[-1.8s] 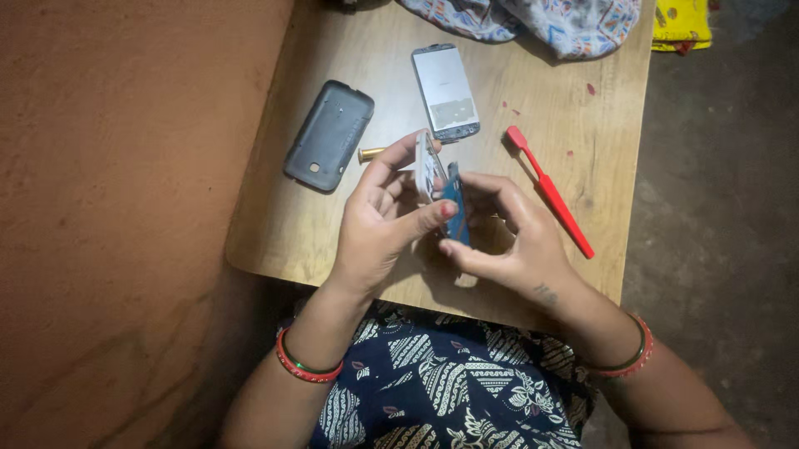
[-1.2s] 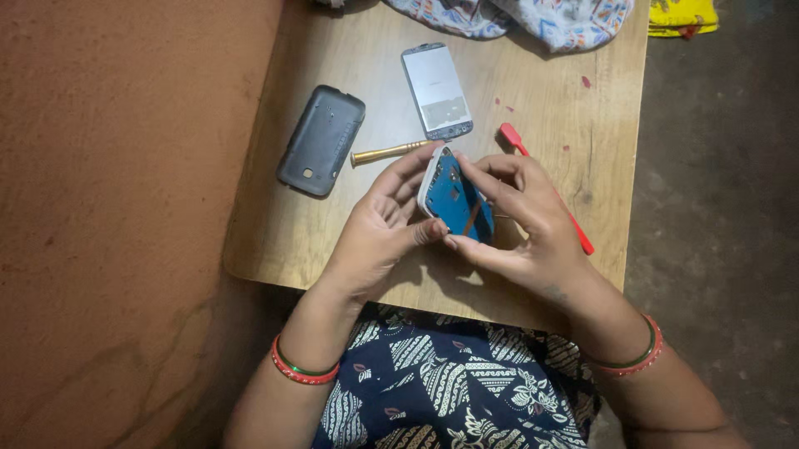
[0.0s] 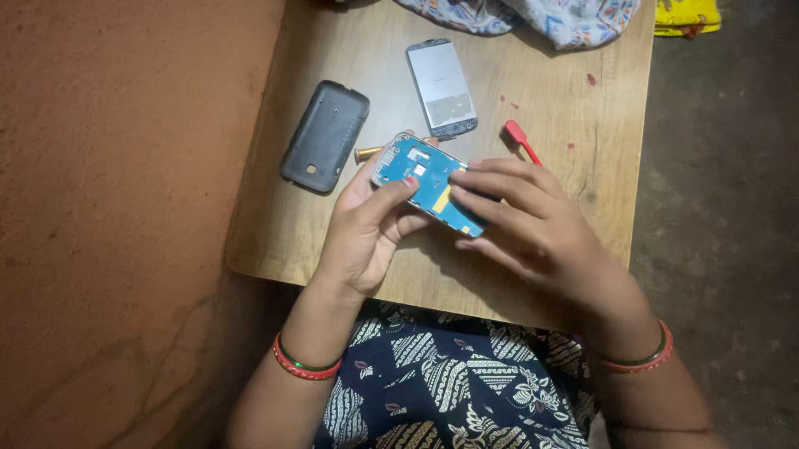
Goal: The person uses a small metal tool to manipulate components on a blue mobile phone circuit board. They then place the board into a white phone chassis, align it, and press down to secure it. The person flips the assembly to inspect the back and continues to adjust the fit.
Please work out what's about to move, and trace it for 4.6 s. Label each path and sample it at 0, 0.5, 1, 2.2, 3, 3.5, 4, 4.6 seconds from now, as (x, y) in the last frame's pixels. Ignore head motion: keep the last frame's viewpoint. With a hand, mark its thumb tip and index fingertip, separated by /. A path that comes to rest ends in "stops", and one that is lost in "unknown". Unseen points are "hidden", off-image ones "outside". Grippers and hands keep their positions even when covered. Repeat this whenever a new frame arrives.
blue phone circuit board: (432, 186) (442, 189) (447, 184) (467, 194) (468, 185) (476, 200) (479, 200) (484, 202)
white phone chassis: (426, 187) (437, 192) (447, 184) (466, 193) (467, 186) (476, 199) (480, 199) (484, 202)
left hand: (409, 181)/(416, 140) (407, 181)/(408, 136) (417, 190)/(400, 127) (437, 191)/(432, 149) (431, 196)/(440, 159) (449, 209)/(457, 184) (442, 196)/(460, 176) (452, 188)/(457, 161)
right hand: (463, 249)/(455, 193) (485, 242)/(471, 180) (504, 210)/(490, 160) (516, 164)/(497, 151) (507, 177)/(507, 140) (490, 190)/(491, 178) (491, 187)/(495, 174) (496, 188)/(503, 173)

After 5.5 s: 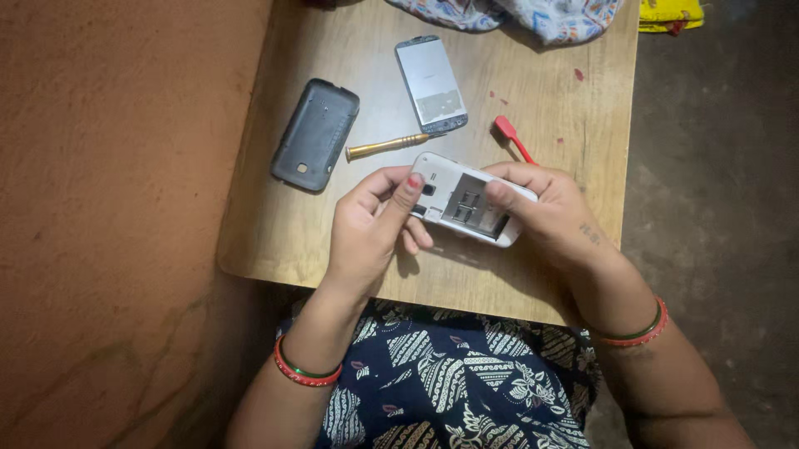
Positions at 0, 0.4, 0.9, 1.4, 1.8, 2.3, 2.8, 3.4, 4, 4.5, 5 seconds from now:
blue phone circuit board: hidden hidden hidden (432, 183) (458, 236) (459, 222) (461, 219) (465, 229) (515, 177) (475, 187) (468, 182)
white phone chassis: (471, 201) (471, 187) (456, 170) (426, 191) (452, 238) (450, 221) (435, 211) (429, 206) (423, 231) (412, 227) (417, 230)
gray metal phone midplate: hidden hidden hidden hidden hidden hidden hidden hidden (463, 229) (452, 224) (441, 229)
left hand: (417, 181)/(432, 178) (427, 189)/(438, 193) (407, 179)/(417, 175) (407, 203)/(387, 122) (469, 289)/(431, 196) (471, 259)/(434, 181) (464, 252)/(431, 171) (459, 260)/(433, 159) (431, 239)/(411, 182) (421, 235)/(398, 180) (426, 249)/(409, 184)
right hand: (492, 186)/(471, 188) (499, 168)/(483, 179) (495, 176)/(483, 152) (487, 212)/(480, 193) (486, 302)/(496, 248) (482, 265)/(487, 203) (495, 249)/(483, 204) (484, 266)/(491, 207) (518, 219)/(538, 182) (500, 219)/(522, 189) (451, 268)/(466, 210)

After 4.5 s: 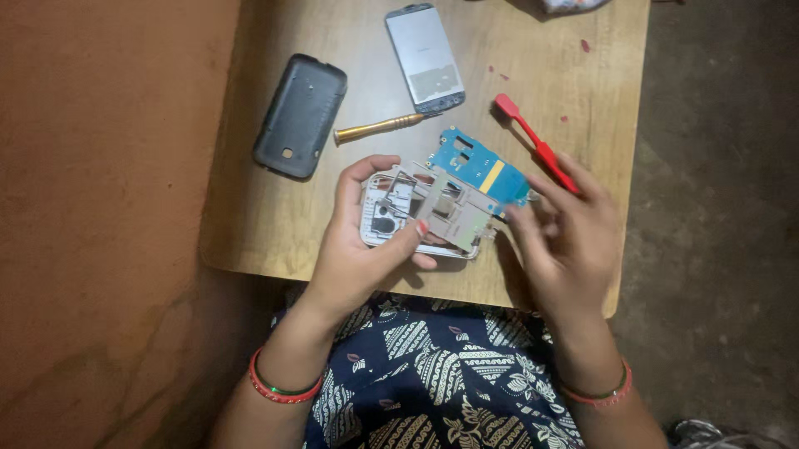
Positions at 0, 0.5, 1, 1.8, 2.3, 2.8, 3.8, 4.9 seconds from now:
white phone chassis: (409, 217) (415, 222) (419, 224) (435, 233) (432, 235) (436, 232) (425, 216) (417, 218)
gray metal phone midplate: (454, 215) (442, 222) (444, 224) (452, 226) (443, 229) (441, 232) (436, 217) (430, 220)
left hand: (420, 227)/(394, 161) (425, 244)/(407, 168) (437, 261)/(417, 177) (436, 278)/(418, 180) (435, 279)/(420, 183) (433, 274)/(417, 183) (417, 214)/(397, 174) (403, 210)/(390, 175)
right hand: (508, 207)/(535, 175) (451, 264)/(472, 203) (457, 264)/(475, 206) (458, 262)/(475, 208) (465, 271)/(465, 217) (460, 266)/(459, 222) (487, 243)/(498, 192) (493, 234)/(515, 161)

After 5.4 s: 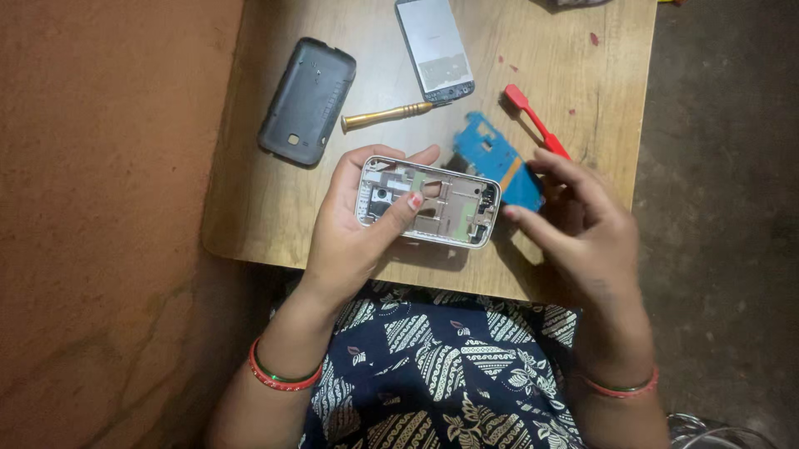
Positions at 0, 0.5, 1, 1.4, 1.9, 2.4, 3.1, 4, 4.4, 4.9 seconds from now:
blue phone circuit board: (501, 163) (583, 147) (452, 195) (440, 211) (439, 208) (441, 213) (438, 214) (445, 213) (458, 212) (457, 213)
white phone chassis: (428, 203) (429, 201) (414, 205) (433, 211) (437, 208) (438, 212) (436, 213) (443, 212) (457, 210) (456, 213)
gray metal phone midplate: (442, 206) (443, 205) (427, 226) hidden hidden hidden hidden hidden hidden hidden
left hand: (412, 196)/(401, 160) (413, 196)/(403, 156) (405, 189)/(409, 149) (364, 172)/(415, 153) (385, 176)/(419, 160) (401, 187)/(418, 163) (419, 202)/(415, 171) (424, 200)/(426, 171) (413, 198)/(440, 172) (416, 196)/(437, 173)
right hand: (512, 212)/(541, 155) (616, 206)/(564, 171) (475, 246)/(491, 192) (467, 256)/(486, 182) (460, 253)/(478, 188) (505, 221)/(495, 184) (501, 219)/(497, 193) (484, 226)/(485, 200) (499, 221)/(505, 210) (494, 225)/(500, 213)

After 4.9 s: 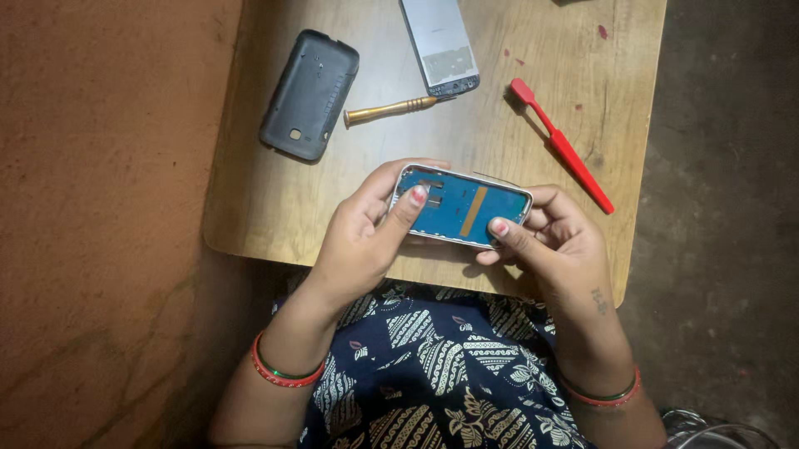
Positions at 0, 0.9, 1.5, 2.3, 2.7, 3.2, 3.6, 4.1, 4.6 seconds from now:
blue phone circuit board: (462, 208) (469, 217) (476, 214) (481, 217) (486, 220) (483, 217) (481, 220) (484, 230) (480, 229)
white phone chassis: (461, 208) (469, 215) (476, 213) (481, 215) (486, 217) (483, 216) (481, 217) (483, 227) (479, 226)
left hand: (421, 190)/(441, 167) (423, 195)/(454, 177) (435, 200)/(454, 163) (431, 206)/(462, 173) (435, 213)/(459, 180) (434, 200)/(452, 169) (437, 205)/(450, 179) (460, 197)/(465, 173) (465, 190)/(462, 151)
right hand: (498, 221)/(505, 208) (496, 217)/(497, 208) (512, 207)/(502, 209) (512, 204)/(504, 196) (502, 212)/(509, 206) (497, 207)/(506, 208) (500, 215)/(502, 219) (497, 192)/(489, 190) (496, 174)/(478, 171)

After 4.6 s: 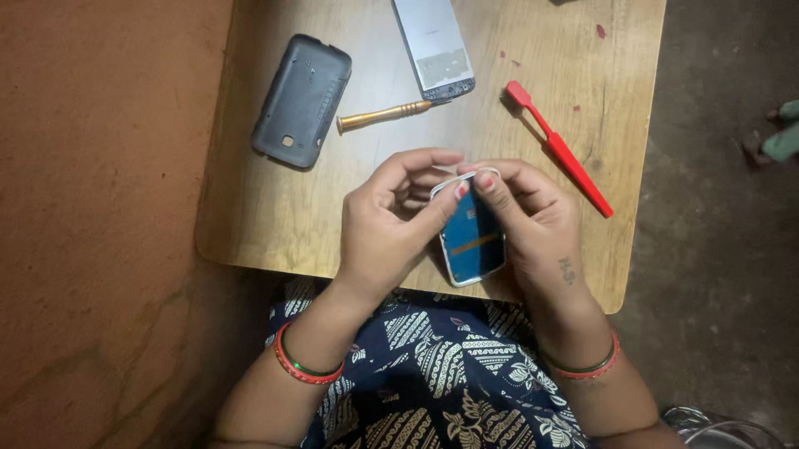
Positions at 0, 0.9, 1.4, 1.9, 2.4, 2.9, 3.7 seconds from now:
blue phone circuit board: (472, 231) (501, 242) (479, 243) (482, 243) (484, 249) (488, 255) (491, 238)
white phone chassis: (471, 228) (494, 241) (474, 240) (474, 239) (478, 246) (483, 252) (488, 228)
left hand: (456, 193)/(452, 155) (476, 258)/(480, 187) (472, 265)/(480, 171) (477, 283)/(480, 187) (479, 292)/(483, 186) (478, 292)/(484, 188) (481, 255)/(491, 197)
right hand: (485, 177)/(468, 174) (524, 177)/(500, 176) (486, 187)/(505, 172) (477, 235)/(496, 197) (495, 232)/(509, 198) (492, 222)/(506, 202) (506, 223)/(502, 188)

